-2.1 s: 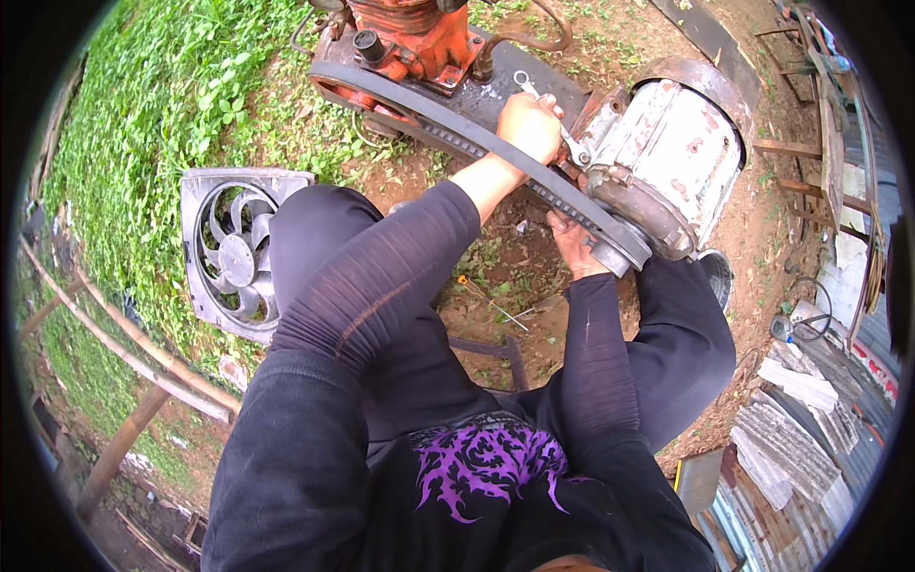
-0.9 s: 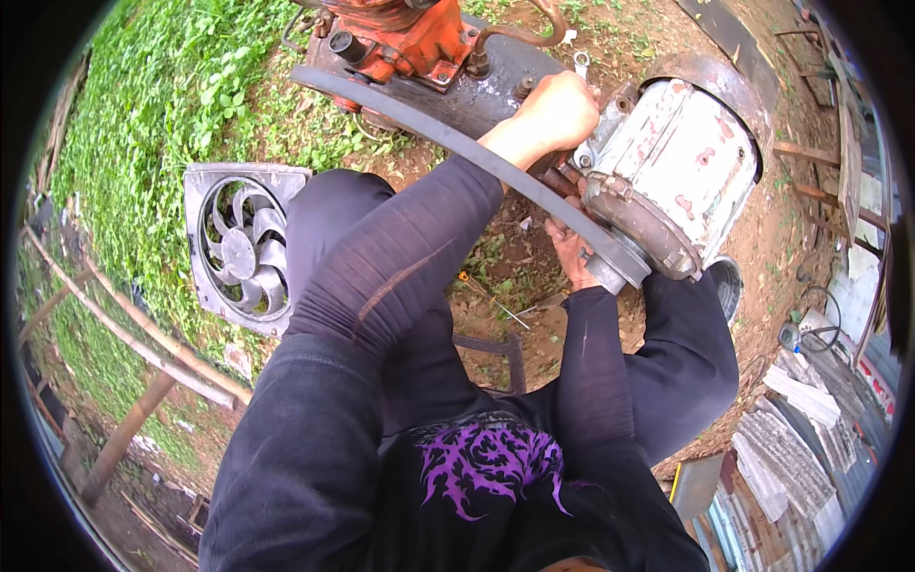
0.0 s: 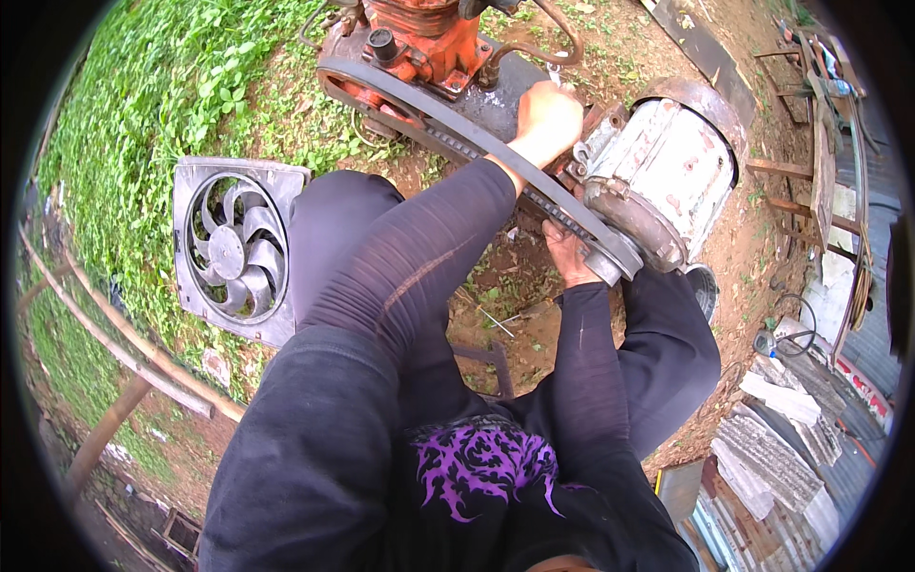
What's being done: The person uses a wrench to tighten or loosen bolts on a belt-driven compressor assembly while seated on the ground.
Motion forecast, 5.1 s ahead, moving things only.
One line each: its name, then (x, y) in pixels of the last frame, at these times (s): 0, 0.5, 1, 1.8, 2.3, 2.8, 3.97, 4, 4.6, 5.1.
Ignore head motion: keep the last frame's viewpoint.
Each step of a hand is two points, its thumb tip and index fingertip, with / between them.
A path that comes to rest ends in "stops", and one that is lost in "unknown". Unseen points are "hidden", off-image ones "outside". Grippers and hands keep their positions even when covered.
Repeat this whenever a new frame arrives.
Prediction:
silver combination wrench: (568, 112) (535, 119) (534, 145) (549, 131) (591, 134) (557, 124) (593, 129) (594, 130) (593, 128) (556, 126)
left hand: (575, 103)/(564, 112) (528, 98)/(539, 117) (523, 129)/(536, 135) (546, 108)/(556, 126) (601, 114)/(604, 135) (555, 107)/(562, 125) (597, 116)/(590, 121) (599, 115)/(591, 120) (602, 117)/(587, 123) (559, 116)/(555, 127)
right hand: (603, 205)/(589, 205) (605, 205)/(590, 202) (605, 206)/(587, 199) (596, 207)/(584, 189) (601, 209)/(582, 192) (581, 205)/(581, 202) (581, 201)/(582, 205) (580, 201)/(582, 205) (575, 196)/(577, 190) (575, 199)/(582, 187)

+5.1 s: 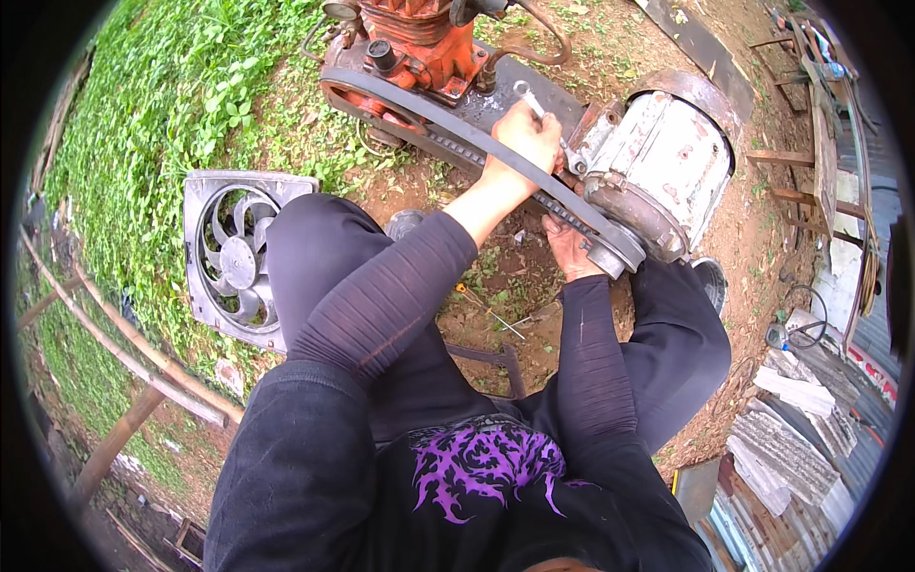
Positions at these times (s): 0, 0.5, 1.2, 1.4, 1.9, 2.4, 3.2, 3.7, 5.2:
silver combination wrench: (549, 126) (535, 148) (547, 129) (548, 128) (568, 120) (584, 127) (583, 124) (585, 122) (532, 146)
left hand: (551, 116)/(549, 126) (532, 140)/(540, 151) (552, 122)/(554, 138) (555, 121)/(553, 137) (587, 122)/(562, 127) (586, 135)/(576, 141) (591, 106)/(584, 121) (593, 101)/(591, 117) (511, 126)/(519, 133)
right hand: (573, 196)/(579, 185) (587, 197)/(574, 187) (594, 198)/(573, 186) (586, 199)/(575, 193) (575, 198)/(568, 191) (564, 207)/(563, 206) (573, 198)/(576, 202) (573, 194)/(579, 201) (583, 190)/(567, 178)

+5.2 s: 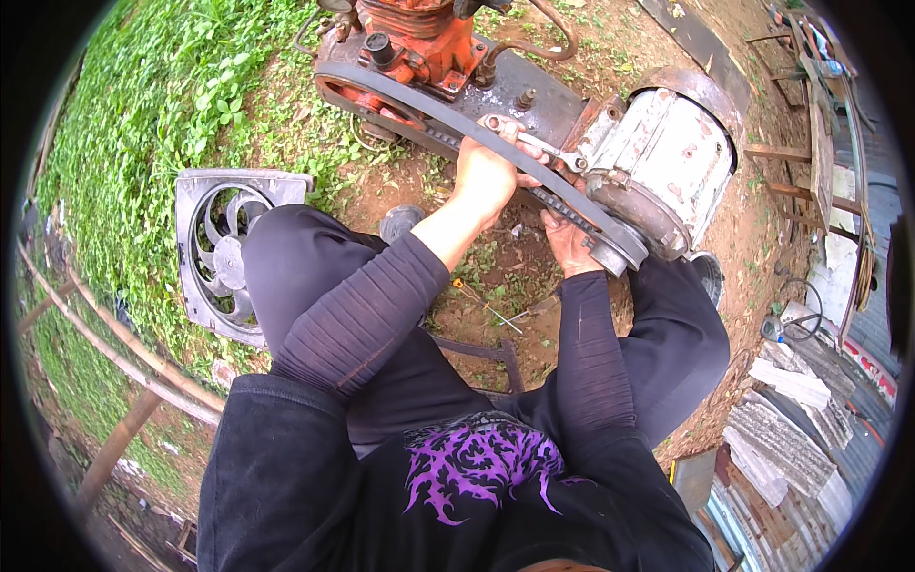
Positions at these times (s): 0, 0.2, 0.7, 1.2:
silver combination wrench: (535, 142) (542, 137) (546, 128) (555, 124)
left hand: (513, 121)/(521, 128) (524, 116)/(529, 121) (536, 104)/(539, 119) (552, 95)/(547, 111)
right hand: (584, 186)/(568, 173) (572, 191)/(577, 185) (576, 188)/(581, 193) (579, 191)/(579, 200)

